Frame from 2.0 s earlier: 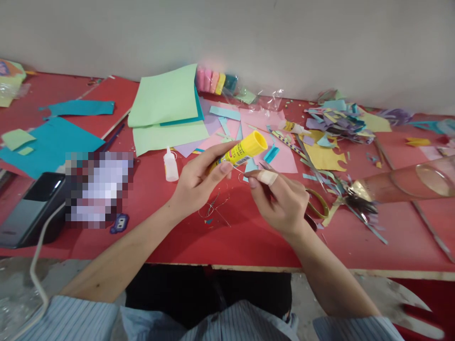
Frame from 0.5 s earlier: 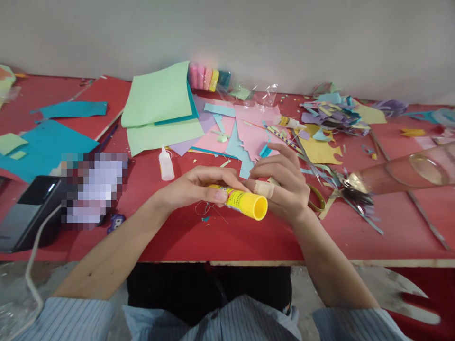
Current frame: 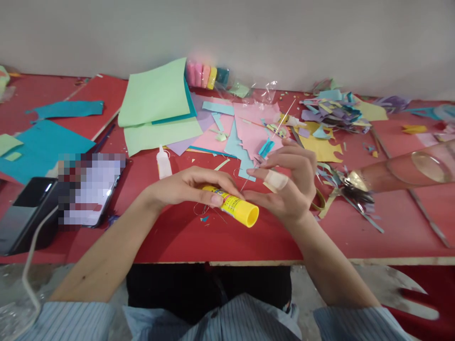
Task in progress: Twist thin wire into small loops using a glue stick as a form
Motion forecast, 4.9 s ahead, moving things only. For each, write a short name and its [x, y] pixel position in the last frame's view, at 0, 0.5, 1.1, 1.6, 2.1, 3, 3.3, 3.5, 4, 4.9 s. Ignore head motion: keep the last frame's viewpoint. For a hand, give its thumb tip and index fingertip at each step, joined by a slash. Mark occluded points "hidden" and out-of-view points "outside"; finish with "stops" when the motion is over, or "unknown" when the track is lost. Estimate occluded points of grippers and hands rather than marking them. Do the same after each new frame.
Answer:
yellow glue stick: [233, 206] [235, 208] [230, 225] [228, 241] [224, 248] [231, 170] [230, 174] [234, 190] [235, 193] [228, 170]
thin silver wire: [262, 157] [247, 160] [260, 154] [250, 160] [245, 153] [169, 109] [187, 95] [233, 154] [253, 126] [235, 153]
left hand: [224, 205]/[241, 201] [225, 205]/[242, 203] [220, 220]/[223, 200] [219, 233]/[232, 223] [221, 240]/[227, 240] [234, 175]/[230, 163] [235, 181]/[226, 165] [237, 196]/[229, 178] [237, 200]/[225, 182] [230, 164]/[225, 167]
right hand: [240, 193]/[248, 173] [237, 199]/[234, 184] [242, 198]/[239, 187] [235, 213]/[239, 203] [232, 221]/[232, 212] [232, 177]/[236, 164] [239, 174]/[236, 163] [238, 179]/[235, 174] [234, 178]/[236, 180] [236, 182]/[233, 165]

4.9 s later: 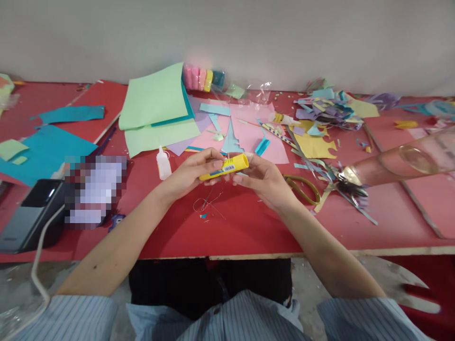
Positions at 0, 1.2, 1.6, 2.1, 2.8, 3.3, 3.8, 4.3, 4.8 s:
yellow glue stick: [225, 168] [231, 184] [234, 201] [237, 202] [239, 201] [238, 204] [230, 175] [227, 179] [218, 176]
thin silver wire: [230, 152] [239, 165] [240, 179] [241, 181] [242, 177] [257, 141] [229, 93] [232, 170] [239, 165]
left hand: [226, 162]/[221, 165] [227, 176]/[225, 182] [227, 193]/[229, 193] [226, 191]/[231, 193] [233, 190]/[228, 187] [239, 203]/[221, 190] [231, 181]/[210, 172] [232, 186]/[222, 177] [220, 163]/[214, 160]
right hand: [232, 179]/[229, 163] [245, 163]/[240, 159] [241, 170]/[242, 161] [243, 168]/[244, 153] [242, 166]/[243, 147] [245, 167]/[247, 144] [236, 178]/[231, 160] [233, 170]/[235, 172] [231, 174]/[235, 176]

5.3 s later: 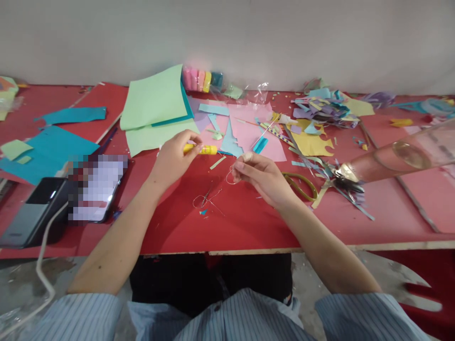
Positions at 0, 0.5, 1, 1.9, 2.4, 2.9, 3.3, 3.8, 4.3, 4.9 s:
yellow glue stick: [200, 150] [192, 156] stops
thin silver wire: [245, 159] [234, 164] [227, 156] [222, 159] [224, 160] [222, 157] [225, 159] [227, 168] stops
scissors with red and gold handles: [296, 185] [296, 185] [296, 185] [279, 176] [284, 181] [297, 173] [285, 191] [260, 192] [256, 192] [251, 192]
left hand: [202, 146]/[201, 145] [234, 170]/[229, 174] [227, 157]/[217, 151] [225, 158]/[220, 169] [226, 158]/[220, 169] [222, 151]/[220, 162] [225, 155]/[223, 165] [230, 164]/[226, 173] [233, 164]/[225, 175] [235, 162]/[224, 177]
right hand: [236, 164]/[240, 170] [239, 158]/[238, 164] [240, 156]/[239, 157] [270, 174]/[267, 172] [287, 189]/[287, 175] [294, 181]/[296, 166] [271, 201]/[271, 190] [251, 198]/[250, 200] [247, 198]/[252, 203] [241, 198]/[245, 197]

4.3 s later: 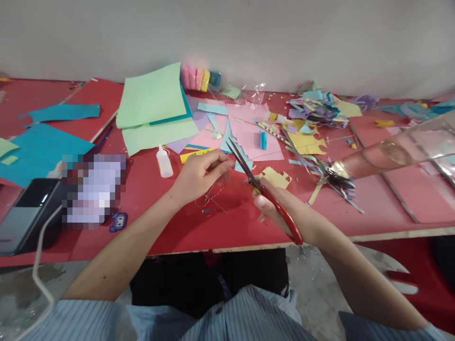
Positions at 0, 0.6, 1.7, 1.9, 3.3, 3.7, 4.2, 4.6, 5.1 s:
thin silver wire: [230, 168] [230, 166] [230, 169] [230, 169] [227, 169] [225, 169] [222, 159] [220, 155] [225, 157]
scissors with red and gold handles: [262, 189] [258, 189] [252, 194] [252, 193] [276, 172] [284, 177] stops
left hand: [236, 162]/[228, 173] [239, 160]/[227, 175] [239, 164]/[224, 180] [239, 164]/[224, 178] [228, 169]/[225, 173] [227, 169]/[223, 172] [225, 159]/[220, 167] [222, 156]/[218, 163] [221, 154]/[217, 163]
right hand: [251, 195]/[254, 200] [246, 195]/[247, 195] [244, 188]/[250, 197] [245, 187]/[248, 195] [279, 181]/[281, 173] [251, 171]/[247, 166] [227, 151]/[226, 151] [229, 150]/[226, 153] [232, 154]/[234, 156]

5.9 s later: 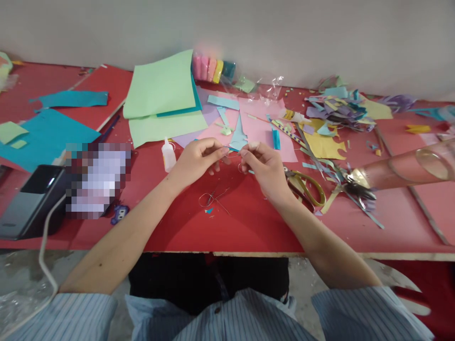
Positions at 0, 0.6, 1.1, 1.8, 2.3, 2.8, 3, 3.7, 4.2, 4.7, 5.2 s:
thin silver wire: [235, 153] [234, 154] [238, 159] [248, 152] [237, 156] [235, 157] [234, 156] [229, 156] [231, 156] [232, 156] [231, 163]
left hand: [233, 150]/[226, 158] [234, 149]/[227, 156] [237, 151]/[230, 159] [236, 170]/[239, 168] [226, 171]/[224, 170] [214, 169]/[218, 179] [214, 171]/[214, 178] [223, 166]/[222, 165] [226, 162]/[223, 164] [228, 164]/[223, 167] [229, 162]/[230, 162]
right hand: [239, 151]/[242, 157] [238, 149]/[241, 155] [239, 154]/[239, 154] [249, 144]/[250, 146] [240, 156]/[237, 156] [237, 158]/[233, 158] [236, 158]/[232, 158] [233, 158]/[231, 158] [235, 156]/[234, 158] [239, 158]/[236, 161] [237, 160]/[234, 163]

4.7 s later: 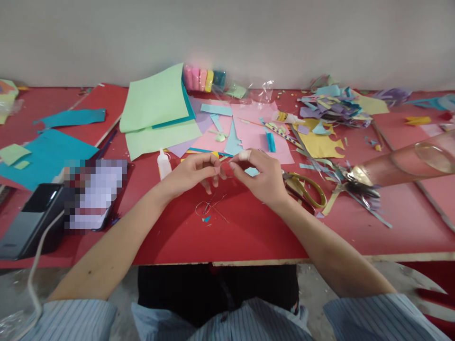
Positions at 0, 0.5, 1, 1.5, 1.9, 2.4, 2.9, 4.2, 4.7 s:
thin silver wire: [225, 163] [226, 170] [224, 175] [224, 174] [225, 177] [225, 178] [226, 180] [223, 181] [224, 183]
right hand: [232, 164]/[230, 167] [231, 166]/[228, 170] [229, 170]/[227, 174] [229, 169]/[228, 173] [230, 171]/[227, 174] [229, 173]/[224, 175] [230, 176]/[230, 181] stops

